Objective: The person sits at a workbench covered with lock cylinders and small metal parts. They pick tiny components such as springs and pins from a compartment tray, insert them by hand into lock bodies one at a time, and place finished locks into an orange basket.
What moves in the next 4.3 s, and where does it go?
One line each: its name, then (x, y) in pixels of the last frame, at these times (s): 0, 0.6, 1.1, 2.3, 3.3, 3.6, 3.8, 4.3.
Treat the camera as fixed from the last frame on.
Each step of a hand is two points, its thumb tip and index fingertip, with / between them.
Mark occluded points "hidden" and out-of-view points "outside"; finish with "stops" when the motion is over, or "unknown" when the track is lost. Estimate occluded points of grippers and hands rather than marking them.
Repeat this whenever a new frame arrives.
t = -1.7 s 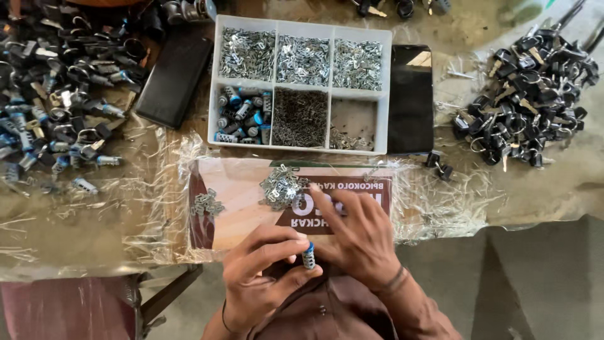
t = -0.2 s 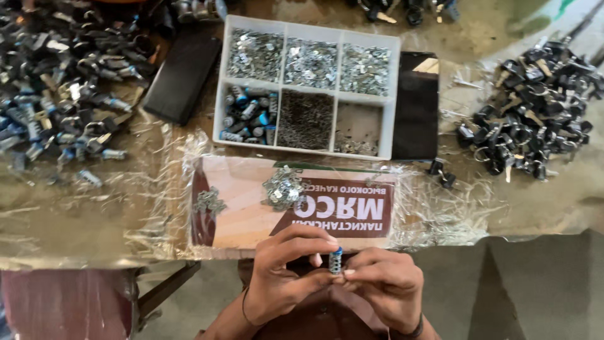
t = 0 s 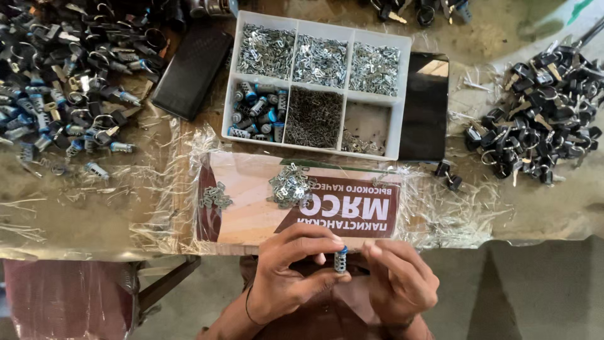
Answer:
silver lock cylinder with blue cap: (341, 260) (344, 262) (334, 253) (346, 262) (341, 257) (305, 246) (283, 235) (296, 237)
left hand: (345, 280)/(339, 245) (347, 269)/(344, 247) (336, 268)/(333, 241) (348, 279)/(346, 247) (338, 273)/(340, 245) (311, 260)/(300, 233) (292, 252)/(276, 222) (303, 250)/(290, 222)
right hand: (368, 252)/(377, 246) (353, 261)/(360, 246) (344, 238)/(387, 188) (364, 264)/(373, 256) (352, 262)/(354, 246) (326, 225)/(330, 207) (309, 231)/(319, 199) (308, 250)/(322, 202)

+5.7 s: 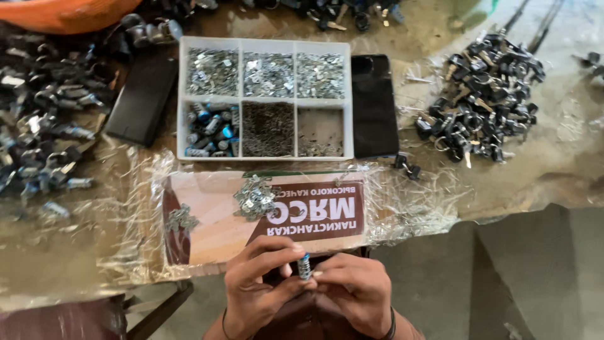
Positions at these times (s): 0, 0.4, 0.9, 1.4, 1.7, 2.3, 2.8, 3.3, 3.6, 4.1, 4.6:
silver lock cylinder with blue cap: (304, 265) (311, 266) (317, 270) (281, 259) (307, 265) (316, 270) (318, 272) (176, 279) (226, 265) (285, 267) (299, 264)
left hand: (310, 280)/(300, 251) (316, 282)/(307, 252) (318, 280)/(313, 256) (290, 272)/(274, 246) (312, 278)/(302, 251) (317, 284)/(311, 255) (316, 286)/(308, 260) (197, 286)/(161, 267) (240, 277)/(213, 253) (292, 282)/(277, 251) (306, 276)/(289, 247)
right hand: (318, 287)/(318, 279) (346, 270)/(346, 261) (327, 273)/(327, 257) (310, 264)/(305, 238) (333, 275)/(342, 269) (325, 276)/(330, 269) (326, 273)/(323, 269) (221, 262)/(219, 215) (296, 260)/(286, 255) (301, 273)/(299, 264) (326, 259)/(323, 233)

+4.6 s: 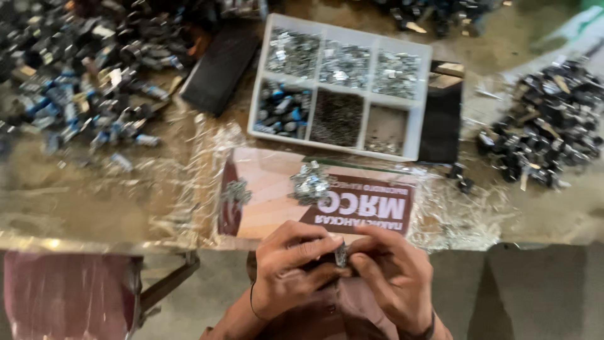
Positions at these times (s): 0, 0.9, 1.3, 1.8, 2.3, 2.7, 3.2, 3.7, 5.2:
silver lock cylinder with blue cap: (341, 255) (359, 242) (360, 246) (354, 244) hidden hidden hidden hidden hidden
pair of black-headed keys on a ring: (461, 178) (424, 239) (398, 249) (376, 245) hidden hidden hidden hidden hidden
pair of black-headed keys on a ring: hidden hidden hidden hidden hidden hidden (519, 84) (386, 227) hidden
left hand: (344, 269)/(335, 237) (351, 247)/(360, 233) (355, 249)/(360, 235) (353, 252)/(348, 239) (305, 227)/(296, 213) (286, 212)/(282, 200) (315, 213)/(312, 203) (371, 228)/(374, 212) (342, 189)/(359, 173)
right hand: (361, 256)/(362, 230) (419, 242)/(423, 230) (392, 255)/(394, 240) (374, 253)/(374, 237) (444, 143)/(467, 97) (504, 143)/(541, 122) (500, 90)/(513, 84) (380, 230)/(381, 216) (367, 194)/(376, 174)

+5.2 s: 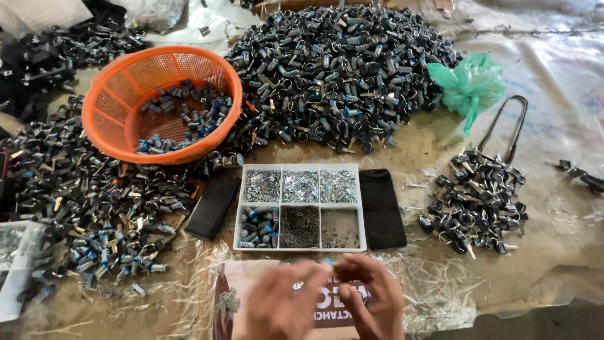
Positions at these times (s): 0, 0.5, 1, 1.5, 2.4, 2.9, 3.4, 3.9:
pair of black-headed keys on a ring: hidden (327, 253) (358, 298) stops
left hand: (315, 284)/(323, 267) (321, 283)/(327, 254) (300, 241)/(295, 216) (306, 242)/(296, 218) (308, 240)/(296, 218) (301, 240)/(292, 216) (303, 239)/(293, 217) (306, 241)/(297, 219)
right hand: (346, 284)/(351, 263) (338, 259)/(329, 247) (311, 220)/(311, 213) (313, 231)/(313, 230) (316, 227)/(317, 216) (315, 226)/(313, 220) (314, 233)/(312, 231) (316, 235)/(316, 232)

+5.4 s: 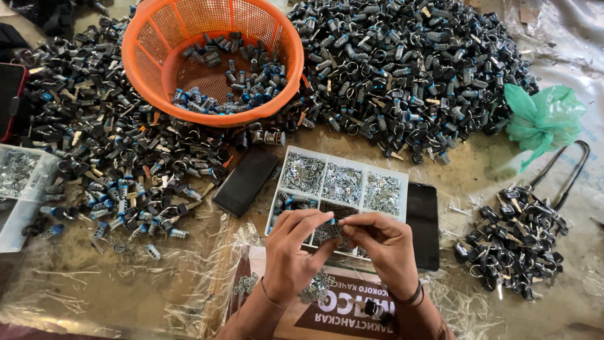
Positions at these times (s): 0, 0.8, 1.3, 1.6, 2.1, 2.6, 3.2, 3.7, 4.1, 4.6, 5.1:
silver lock cylinder with blue cap: (334, 229) (334, 232) (336, 229) (338, 229) (337, 231) (335, 229) (336, 230) (335, 230) (334, 232) (341, 256) (248, 260)
left hand: (333, 239)/(328, 213) (336, 241)/(336, 218) (335, 239)/(334, 214) (337, 241)/(334, 215) (340, 240)/(338, 217) (335, 241)/(333, 215) (338, 241)/(333, 215) (336, 241)/(333, 217) (339, 240)/(334, 215) (346, 272)/(342, 238) (267, 277)/(245, 242)
right hand: (348, 229)/(346, 221) (343, 234)/(345, 229) (346, 220)/(348, 213) (350, 231)/(350, 221) (345, 233)/(353, 218) (343, 220)/(347, 213) (353, 227)/(352, 222) (348, 234)/(346, 232) (346, 238)/(346, 234) (350, 256)/(350, 243) outside/(334, 316)

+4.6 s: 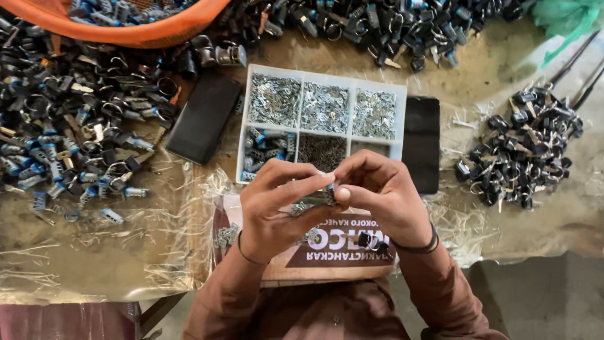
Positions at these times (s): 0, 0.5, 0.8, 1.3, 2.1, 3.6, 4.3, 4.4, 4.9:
silver lock cylinder with blue cap: (329, 194) (219, 216) (273, 284) (313, 286) (315, 280) (321, 280) (332, 288) (335, 290) (311, 285)
left hand: (336, 210)/(328, 176) (246, 231)/(210, 198) (289, 298)/(266, 266) (320, 301)/(308, 270) (320, 294)/(312, 267) (326, 293)/(319, 267) (335, 300)/(331, 275) (337, 305)/(334, 279) (316, 296)/(308, 272)
right hand: (340, 192)/(339, 176) (322, 274)/(328, 250) (330, 272)/(337, 252) (322, 248)/(321, 243) (324, 243)/(324, 238) (344, 248)/(348, 245) (339, 286)/(342, 279) (343, 292)/(346, 276) (331, 273)/(337, 250)

